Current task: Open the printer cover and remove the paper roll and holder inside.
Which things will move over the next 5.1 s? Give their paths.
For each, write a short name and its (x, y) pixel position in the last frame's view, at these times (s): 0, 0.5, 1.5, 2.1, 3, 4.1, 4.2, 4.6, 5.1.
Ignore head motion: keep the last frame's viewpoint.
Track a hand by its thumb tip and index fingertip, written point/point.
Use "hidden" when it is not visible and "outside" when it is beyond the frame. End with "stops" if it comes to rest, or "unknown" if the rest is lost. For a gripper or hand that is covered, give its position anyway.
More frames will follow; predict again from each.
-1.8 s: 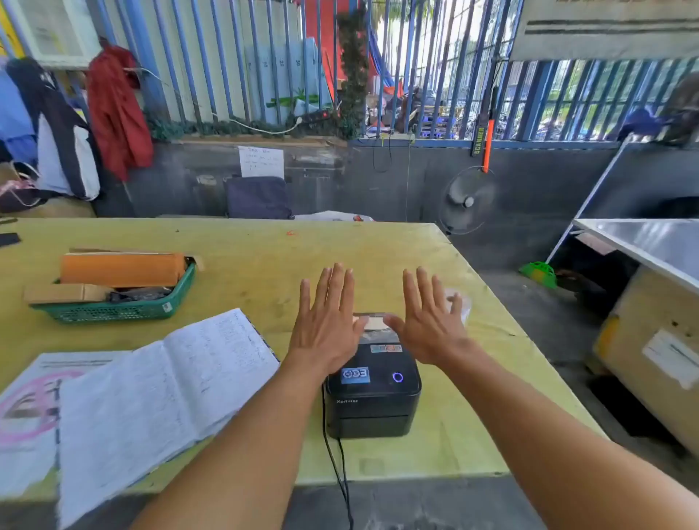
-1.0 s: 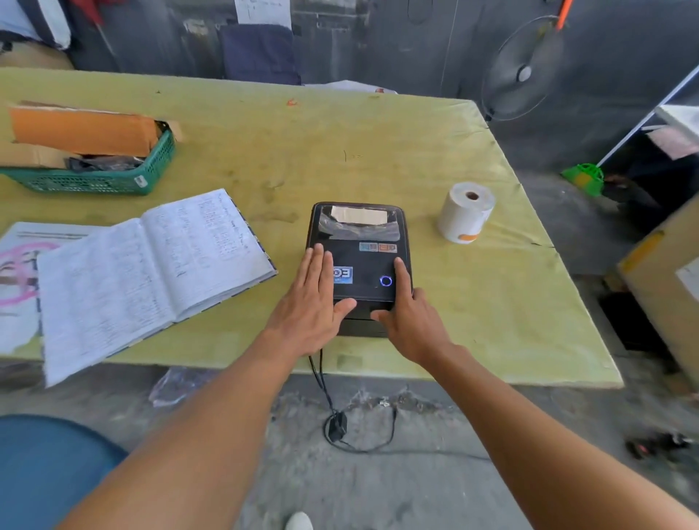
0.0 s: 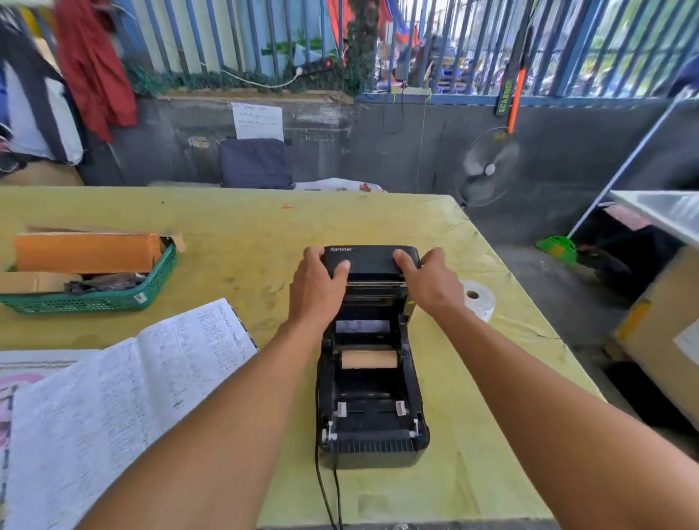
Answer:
empty brown cardboard core: (369, 358) (369, 358) (366, 348) (462, 332) (490, 383) (467, 374) (464, 374) (469, 353) (515, 375)
black holder spindle: hidden hidden hidden hidden (494, 384) (526, 401) (526, 401) (529, 408) (529, 408)
black holder end plate: hidden hidden (337, 342) (433, 309) (459, 374) (438, 375) (435, 375) (436, 357) (461, 379)
black holder end plate: hidden hidden (398, 344) (490, 343) (546, 390) (553, 399) stops
left hand: (344, 258)/(322, 250) (336, 242)/(325, 243) (343, 344)/(334, 338) (457, 315)/(439, 315) (484, 370)/(470, 378) (456, 367)/(452, 370) (453, 367)/(448, 370) (456, 347)/(450, 351) (466, 373)/(476, 375)
right hand: (399, 249)/(424, 263) (396, 235)/(412, 265) (393, 348)/(397, 336) (488, 335)/(479, 341) (543, 383)/(555, 375) (517, 366)/(524, 366) (517, 366)/(524, 366) (515, 347)/(515, 358) (520, 346)/(517, 360)

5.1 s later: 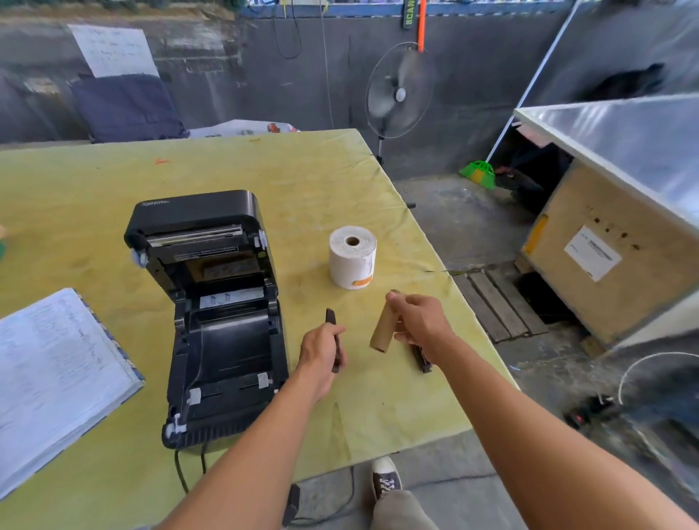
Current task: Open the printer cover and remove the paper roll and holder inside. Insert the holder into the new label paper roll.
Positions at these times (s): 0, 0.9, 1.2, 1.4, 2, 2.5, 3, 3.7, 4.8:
empty brown cardboard core: (386, 325) (381, 349) (378, 345) stops
black holder end plate: (333, 339) (347, 355) stops
white label paper roll: (353, 258) (353, 258) (353, 258) (353, 258) (357, 254) (352, 240) (345, 251) (338, 268) (349, 246)
small orange tape strip: (362, 282) (362, 282) (362, 282) (362, 282) (365, 281) (365, 228) (360, 234) hidden (381, 255)
left hand: (337, 332)/(347, 332) (346, 355)/(330, 338) (341, 343)/(327, 330) (334, 293)/(331, 273) (368, 262)/(351, 246) (344, 212)/(337, 238) (322, 226)/(332, 253) (315, 247)/(321, 270) (329, 224)/(338, 245)
right hand: (390, 294)/(389, 308) (362, 330)/(383, 331) (364, 316)/(384, 324) (379, 292)/(389, 297) (383, 278)/(377, 264) (364, 232)/(367, 211) (354, 236)/(354, 221) (367, 214)/(367, 221) (389, 264)/(379, 260)

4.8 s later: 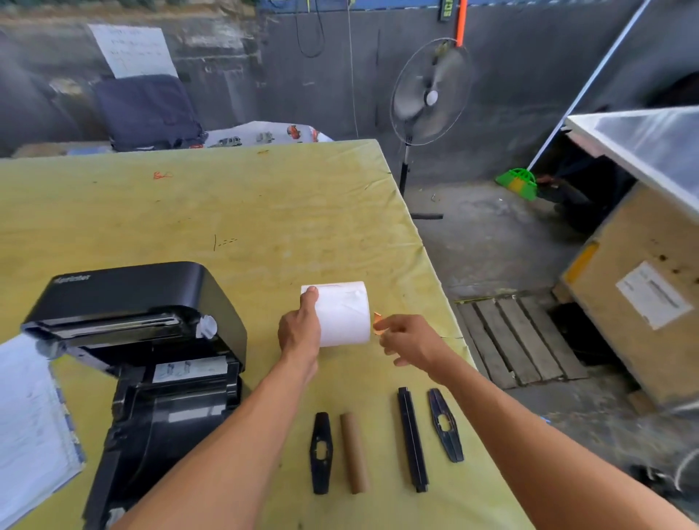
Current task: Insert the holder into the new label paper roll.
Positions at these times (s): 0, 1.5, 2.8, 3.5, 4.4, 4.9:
black holder spindle: (412, 439) (415, 435) (402, 343) (390, 372) (395, 345) (386, 351)
black holder end plate: (444, 424) (444, 424) (444, 424) hidden (432, 387) (399, 346)
white label paper roll: (336, 314) (329, 371) (324, 373) (345, 389) (360, 348) (345, 358)
small orange tape strip: (378, 322) (375, 338) hidden hidden hidden hidden
left hand: (311, 288)/(320, 314) (300, 340)/(309, 356) (292, 340)/(301, 360) (312, 350)/(317, 373) (333, 321)/(332, 343) (314, 325)/(320, 350)
right hand: (385, 338)/(375, 329) (403, 404)/(403, 384) (426, 330)/(445, 325) (396, 371)/(388, 370) (430, 388)/(430, 386) (405, 341)/(393, 358)

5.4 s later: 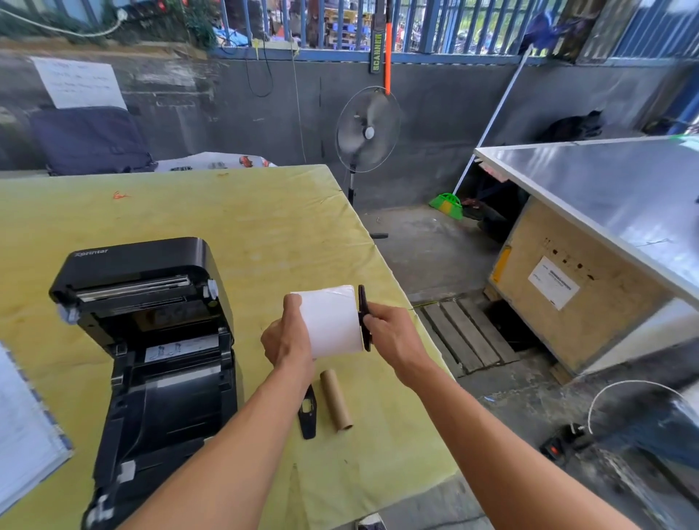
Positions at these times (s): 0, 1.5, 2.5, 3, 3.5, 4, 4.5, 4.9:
black holder spindle: (360, 318) hidden (309, 303) (331, 320) (313, 307) (302, 308) (304, 336) (297, 340)
black holder end plate: (307, 408) (307, 408) (307, 408) (305, 400) (300, 306) (297, 308) (296, 334) (290, 341)
black holder end plate: (364, 318) (380, 295) (379, 285) (401, 303) (381, 286) (372, 287) (380, 324) hidden
white label paper roll: (328, 321) (345, 309) (346, 302) (368, 319) (350, 303) (341, 303) (347, 334) (340, 341)
left hand: (299, 296)/(305, 318) (321, 283)/(320, 300) (306, 379)/(291, 363) (306, 401)/(295, 396) (302, 316)/(308, 310) (290, 311)/(298, 288) (289, 333)/(299, 315) (286, 343)/(288, 322)
right hand: (371, 323)/(347, 321) (347, 286)/(364, 304) (350, 284)/(364, 295) (374, 302)/(389, 314) (355, 285)/(369, 299) (344, 284)/(358, 297) (353, 314)/(366, 323) (348, 322)/(362, 332)

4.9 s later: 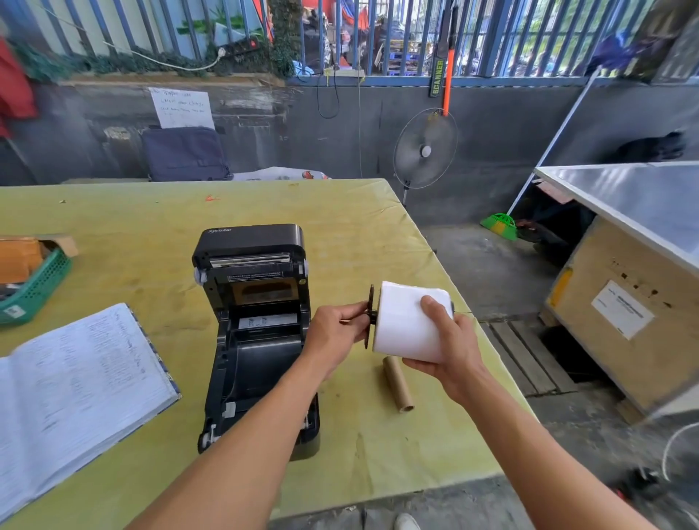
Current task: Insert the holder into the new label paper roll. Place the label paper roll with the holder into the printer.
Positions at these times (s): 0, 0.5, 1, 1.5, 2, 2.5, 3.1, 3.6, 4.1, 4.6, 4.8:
black holder spindle: (374, 317) (370, 304) (383, 302) (392, 303) (393, 301) (393, 295) (395, 302) hidden hidden hidden hidden
black holder end plate: (369, 316) (366, 303) (376, 300) (390, 299) (392, 300) (390, 295) (394, 300) (399, 294) hidden hidden hidden
black holder end plate: hidden hidden hidden hidden hidden hidden hidden hidden (435, 302) (347, 322) (324, 320)
white label paper roll: (412, 321) (409, 307) (422, 306) (430, 307) (433, 304) (433, 300) (435, 302) (432, 299) (395, 312) (307, 332) (286, 334)
left hand: (365, 318)/(365, 302) (362, 306)/(365, 291) (369, 300)/(382, 291) (390, 311)/(393, 282) (394, 311)/(395, 289) (390, 308)/(390, 286) (384, 310)/(390, 293) (395, 290)/(407, 285) (376, 285)/(383, 286) (283, 306)/(289, 312) (261, 313)/(269, 316)
right hand: (422, 302)/(430, 317) (420, 288)/(427, 304) (435, 286)/(439, 300) (441, 287)/(445, 302) (444, 284)/(449, 298) (443, 281)/(448, 295) (447, 282)/(448, 295) (443, 277)/(448, 295) (411, 297)/(426, 307) (326, 325)/(344, 316) (303, 322)/(320, 314)

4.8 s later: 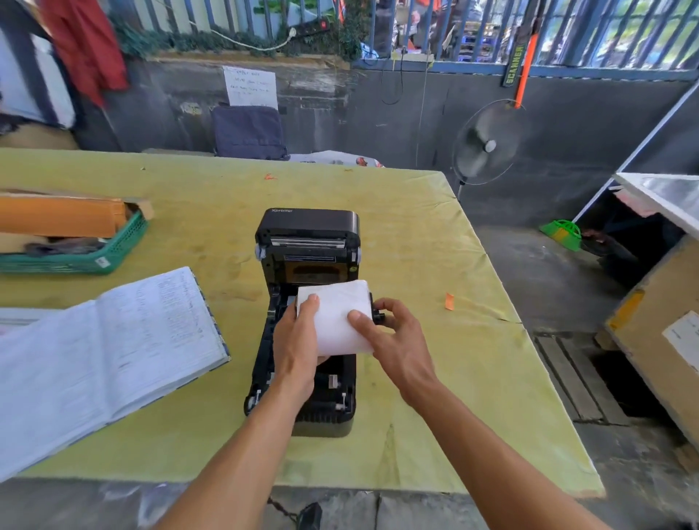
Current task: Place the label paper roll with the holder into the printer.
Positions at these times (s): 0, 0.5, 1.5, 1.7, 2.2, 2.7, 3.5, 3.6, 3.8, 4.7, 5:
black holder end plate: (372, 310) (344, 300) (330, 315) (331, 317) (336, 325) (337, 325) hidden hidden hidden hidden hidden
white label paper roll: (335, 318) (312, 307) (298, 317) (300, 319) (305, 327) stops
left hand: (314, 295)/(321, 298) (289, 293)/(298, 287) (278, 309)/(283, 316) (277, 311)/(284, 324) (282, 316)/(280, 322) (288, 328)/(277, 309) (290, 334)/(292, 304) (294, 339)/(292, 305) (291, 348)/(291, 314) (267, 378)/(268, 371) (279, 379)/(274, 383)
right hand: (353, 309)/(369, 303) (325, 297)/(339, 298) (315, 311)/(326, 310) (316, 315)/(334, 314) (321, 320)/(337, 321) (315, 327)/(344, 310) (318, 341)/(322, 308) (318, 346)/(318, 316) (326, 365)/(326, 340) (330, 395)/(325, 381) (326, 397)/(324, 390)

